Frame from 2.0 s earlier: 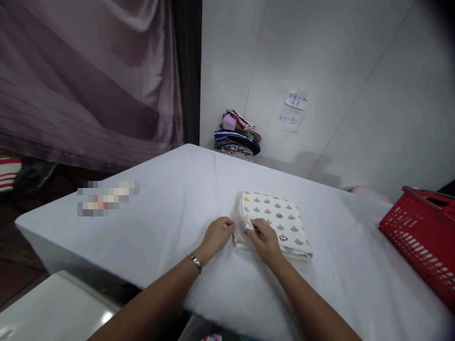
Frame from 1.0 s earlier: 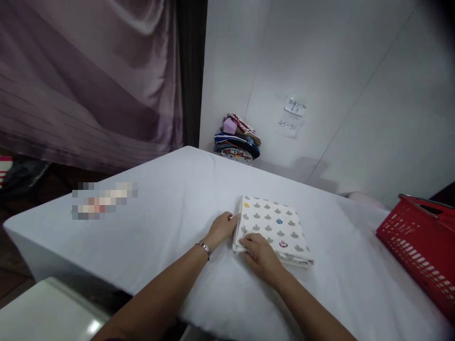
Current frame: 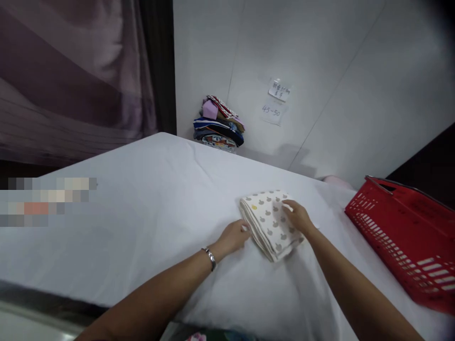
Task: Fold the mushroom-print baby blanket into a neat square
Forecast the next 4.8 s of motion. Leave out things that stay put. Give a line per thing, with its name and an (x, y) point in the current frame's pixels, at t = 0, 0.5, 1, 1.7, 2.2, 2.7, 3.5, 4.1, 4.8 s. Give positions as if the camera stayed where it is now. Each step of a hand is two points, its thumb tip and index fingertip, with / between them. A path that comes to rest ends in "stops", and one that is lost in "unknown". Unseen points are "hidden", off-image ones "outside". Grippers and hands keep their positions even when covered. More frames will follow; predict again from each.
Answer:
mushroom-print baby blanket: (272, 224) (281, 219) (279, 220) (276, 224) (275, 226) (274, 225) (273, 224) (275, 220) (275, 219)
left hand: (252, 232)/(250, 228) (247, 219)/(248, 216) (248, 214)/(248, 217) (251, 207)/(247, 210) (247, 209)/(249, 207) (244, 206)/(246, 203) (239, 205)/(239, 207) (235, 207)/(236, 203) (234, 203)/(236, 204)
right hand: (284, 208)/(282, 203) (259, 230)/(258, 221) (265, 221)/(264, 221) (269, 200)/(267, 197) (260, 199)/(263, 193) (262, 197)/(265, 192) (263, 203)/(262, 197) (257, 215)/(255, 210) (258, 216)/(256, 210)

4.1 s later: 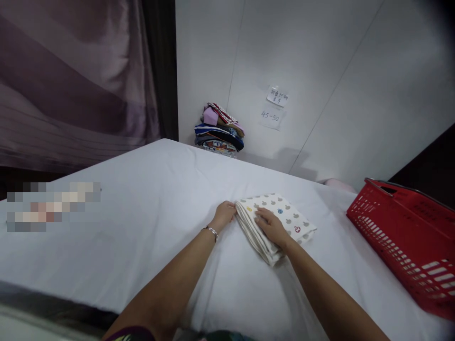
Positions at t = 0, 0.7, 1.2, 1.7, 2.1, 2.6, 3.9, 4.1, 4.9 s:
left hand: (235, 211)/(235, 207) (234, 207)/(236, 208) (236, 209)/(236, 207) (244, 225)/(252, 224) (248, 230)/(251, 232) (249, 234)/(248, 239) (249, 234)/(253, 237) (249, 234)/(253, 235) (249, 232)/(254, 229)
right hand: (256, 219)/(254, 213) (257, 219)/(256, 213) (255, 229)/(250, 211) (256, 226)/(251, 211) (262, 215)/(260, 210) (265, 215)/(263, 212) (265, 231)/(257, 225) stops

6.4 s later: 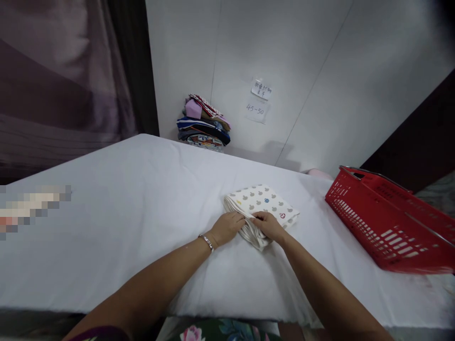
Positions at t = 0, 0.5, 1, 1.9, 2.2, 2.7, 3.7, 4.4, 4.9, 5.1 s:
left hand: (241, 223)/(242, 226) (240, 221)/(243, 221) (240, 222)/(244, 222) (239, 222)/(243, 223) (237, 223)/(242, 224) (242, 223)/(243, 227) (239, 223)/(242, 226) (234, 223)/(242, 221) (237, 195)/(234, 190) (231, 209)/(226, 200)
right hand: (252, 219)/(248, 220) (252, 219)/(249, 219) (250, 219)/(251, 222) (254, 216)/(252, 217) (271, 210)/(272, 201) (270, 203)/(272, 196) (238, 208)/(234, 201) (237, 238)/(240, 215) (284, 233)/(289, 224) (285, 220)/(288, 212)

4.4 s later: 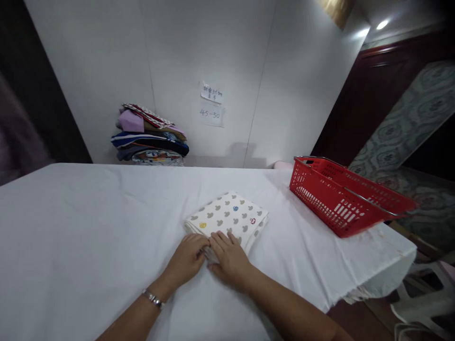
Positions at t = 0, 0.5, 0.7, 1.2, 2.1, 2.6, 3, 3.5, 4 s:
mushroom-print baby blanket: (227, 222) (229, 227) (224, 230) (217, 231) (217, 237) stops
left hand: (201, 251)/(211, 246) (201, 215)/(198, 210) (196, 235)/(190, 224) (232, 246)/(230, 241) (254, 253)/(254, 256) (229, 261)/(233, 255) (194, 274)/(200, 264) (190, 277)/(196, 271) (204, 270)/(206, 266)
right hand: (208, 269)/(207, 239) (257, 242)/(261, 228) (256, 228)/(259, 216) (258, 238)/(258, 244) (256, 252)/(256, 253) (255, 248)/(253, 235) (256, 247)/(253, 235) (253, 254)/(245, 241) (238, 258)/(232, 258)

